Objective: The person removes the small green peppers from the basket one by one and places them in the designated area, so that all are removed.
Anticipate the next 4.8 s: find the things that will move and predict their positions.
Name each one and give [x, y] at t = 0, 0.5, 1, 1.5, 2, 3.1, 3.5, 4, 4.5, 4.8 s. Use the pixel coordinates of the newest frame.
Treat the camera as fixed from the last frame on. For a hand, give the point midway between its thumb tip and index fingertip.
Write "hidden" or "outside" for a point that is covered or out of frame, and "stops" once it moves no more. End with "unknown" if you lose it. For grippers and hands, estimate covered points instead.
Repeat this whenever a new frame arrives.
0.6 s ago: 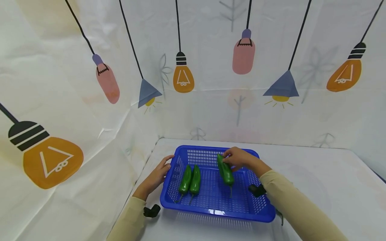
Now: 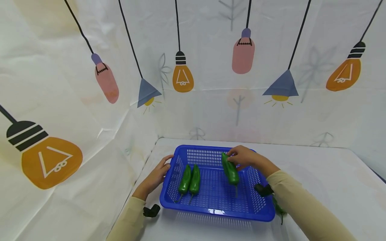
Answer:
green pepper: [231, 171] [233, 172] [236, 172] [242, 171] [251, 168] [269, 170] [276, 171] [282, 173] [291, 176] [293, 178]
right hand: [228, 161] [230, 163] [233, 163] [239, 161] [249, 156] [267, 157] [274, 159] [281, 161] [290, 163] [293, 165]

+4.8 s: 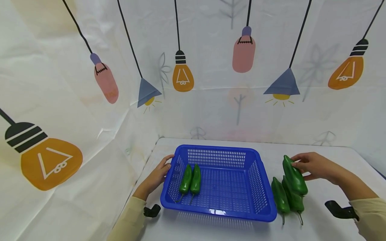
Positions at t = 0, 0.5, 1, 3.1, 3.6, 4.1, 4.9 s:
green pepper: [295, 177] [297, 180] [301, 183] hidden hidden [306, 196] [306, 196]
right hand: [295, 164] [298, 168] [302, 172] unknown

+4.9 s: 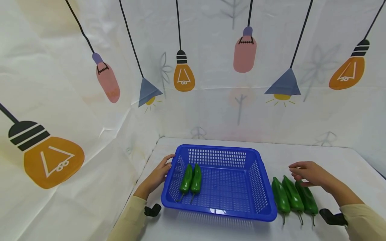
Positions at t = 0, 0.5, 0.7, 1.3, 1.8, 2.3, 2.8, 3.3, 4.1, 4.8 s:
right hand: [294, 170] [285, 164] [282, 162] [271, 155] [259, 150] [244, 149] [236, 151] [225, 153] [212, 159] [208, 164]

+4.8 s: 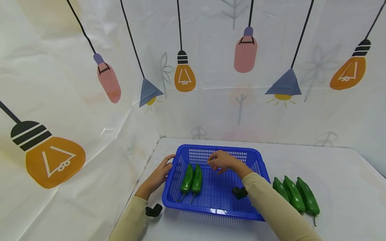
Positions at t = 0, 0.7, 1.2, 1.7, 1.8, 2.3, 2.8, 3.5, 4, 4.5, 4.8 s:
green pepper: [197, 180] [197, 180] [197, 180] [198, 180] [198, 180] [199, 179] [200, 177] [205, 173] [209, 171] [215, 169] [220, 168]
right hand: [208, 164] [203, 170] [201, 170] [199, 171] [199, 172] [198, 171] [198, 168] [203, 164] [206, 162] [213, 161] [217, 160]

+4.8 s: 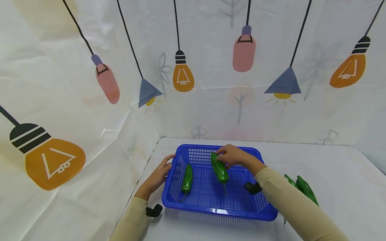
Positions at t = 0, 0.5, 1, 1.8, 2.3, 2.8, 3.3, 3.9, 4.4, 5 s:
green pepper: [220, 169] [228, 168] [233, 167] [239, 168] [241, 168] [245, 168] [247, 168] [253, 167] [259, 167] [266, 167]
right hand: [217, 160] [225, 158] [229, 158] [235, 157] [237, 157] [241, 157] [244, 157] [250, 155] [256, 154] [263, 155]

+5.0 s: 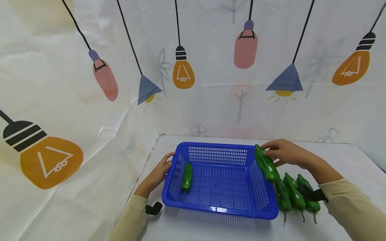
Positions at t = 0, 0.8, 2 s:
green pepper: [267, 165] [280, 167] [299, 176]
right hand: [264, 153] [279, 156] [301, 164]

